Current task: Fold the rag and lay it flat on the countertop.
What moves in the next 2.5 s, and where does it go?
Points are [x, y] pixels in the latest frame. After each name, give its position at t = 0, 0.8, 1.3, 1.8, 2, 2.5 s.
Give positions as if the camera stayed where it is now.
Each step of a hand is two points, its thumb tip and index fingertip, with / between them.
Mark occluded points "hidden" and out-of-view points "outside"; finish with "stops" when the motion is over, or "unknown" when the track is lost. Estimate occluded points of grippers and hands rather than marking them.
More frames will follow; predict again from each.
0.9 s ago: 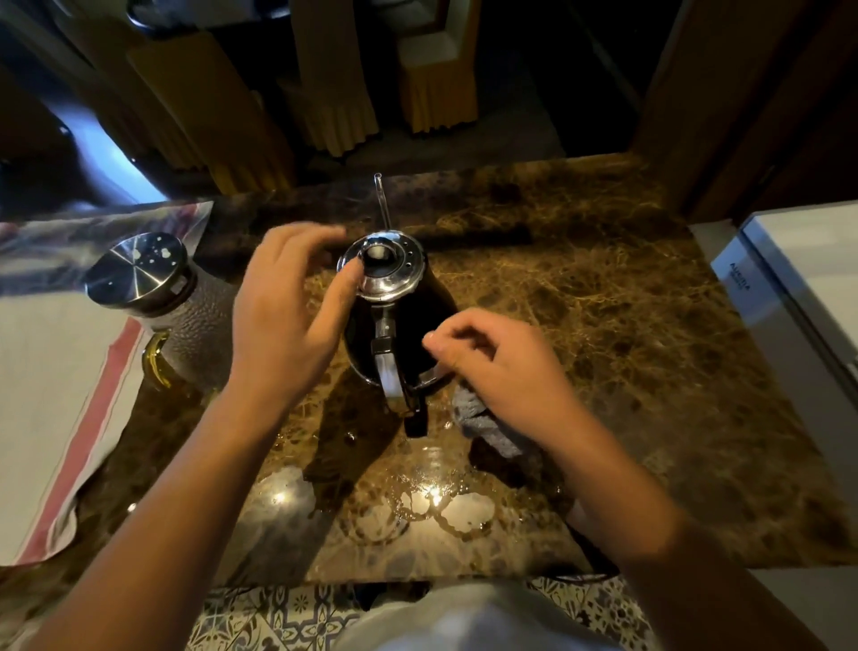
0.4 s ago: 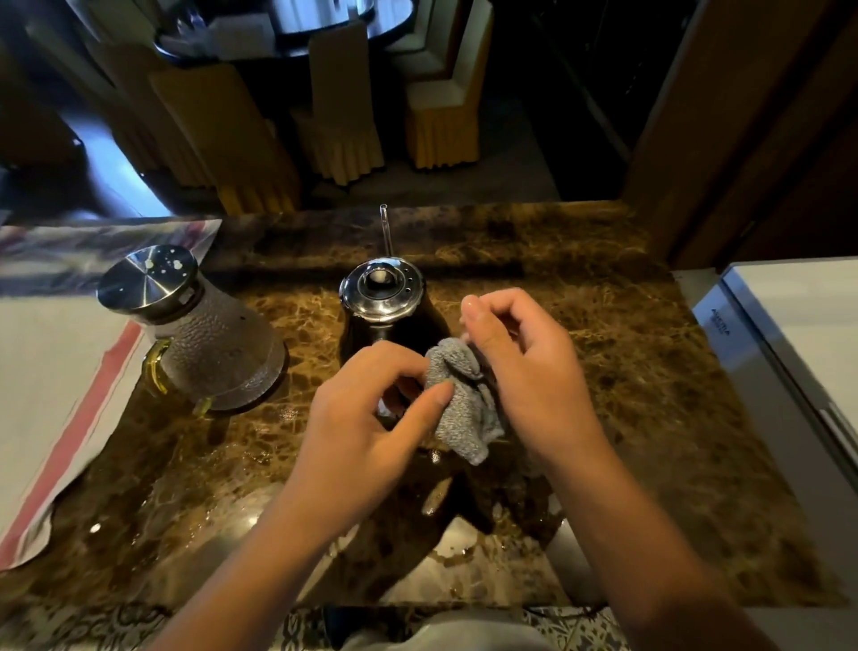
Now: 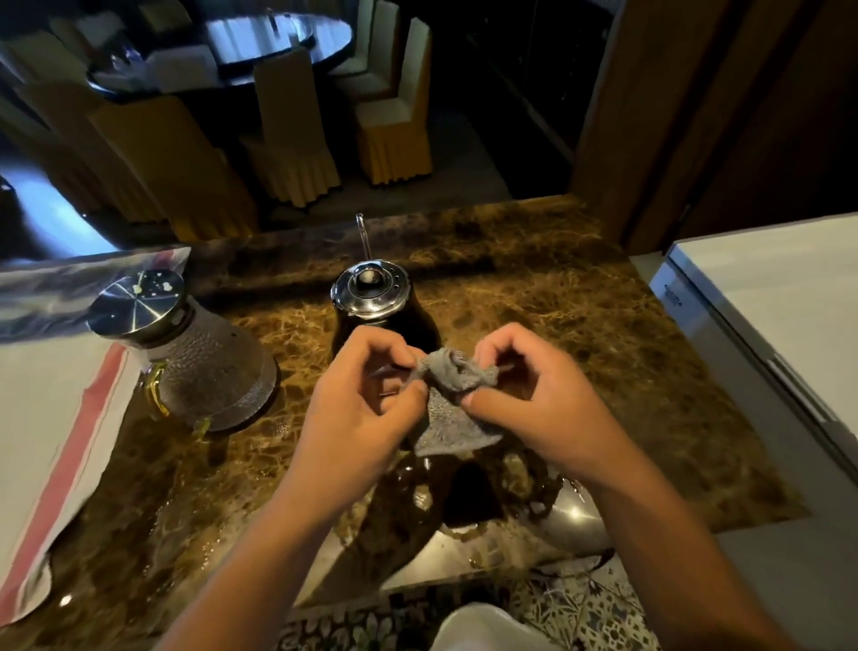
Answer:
small gray rag: [450, 403] [466, 461] [545, 371] [601, 308] [618, 347] [558, 348]
left hand: [426, 381]/[418, 366] [403, 411]/[455, 406] [514, 345]/[515, 336] [551, 264]/[557, 264] [543, 264]/[545, 265] [513, 300]/[498, 285]
right hand: [456, 395]/[479, 374] [502, 409]/[511, 430] [567, 371]/[561, 346] [662, 301]/[652, 297] [680, 287]/[664, 283] [586, 290]/[589, 258]

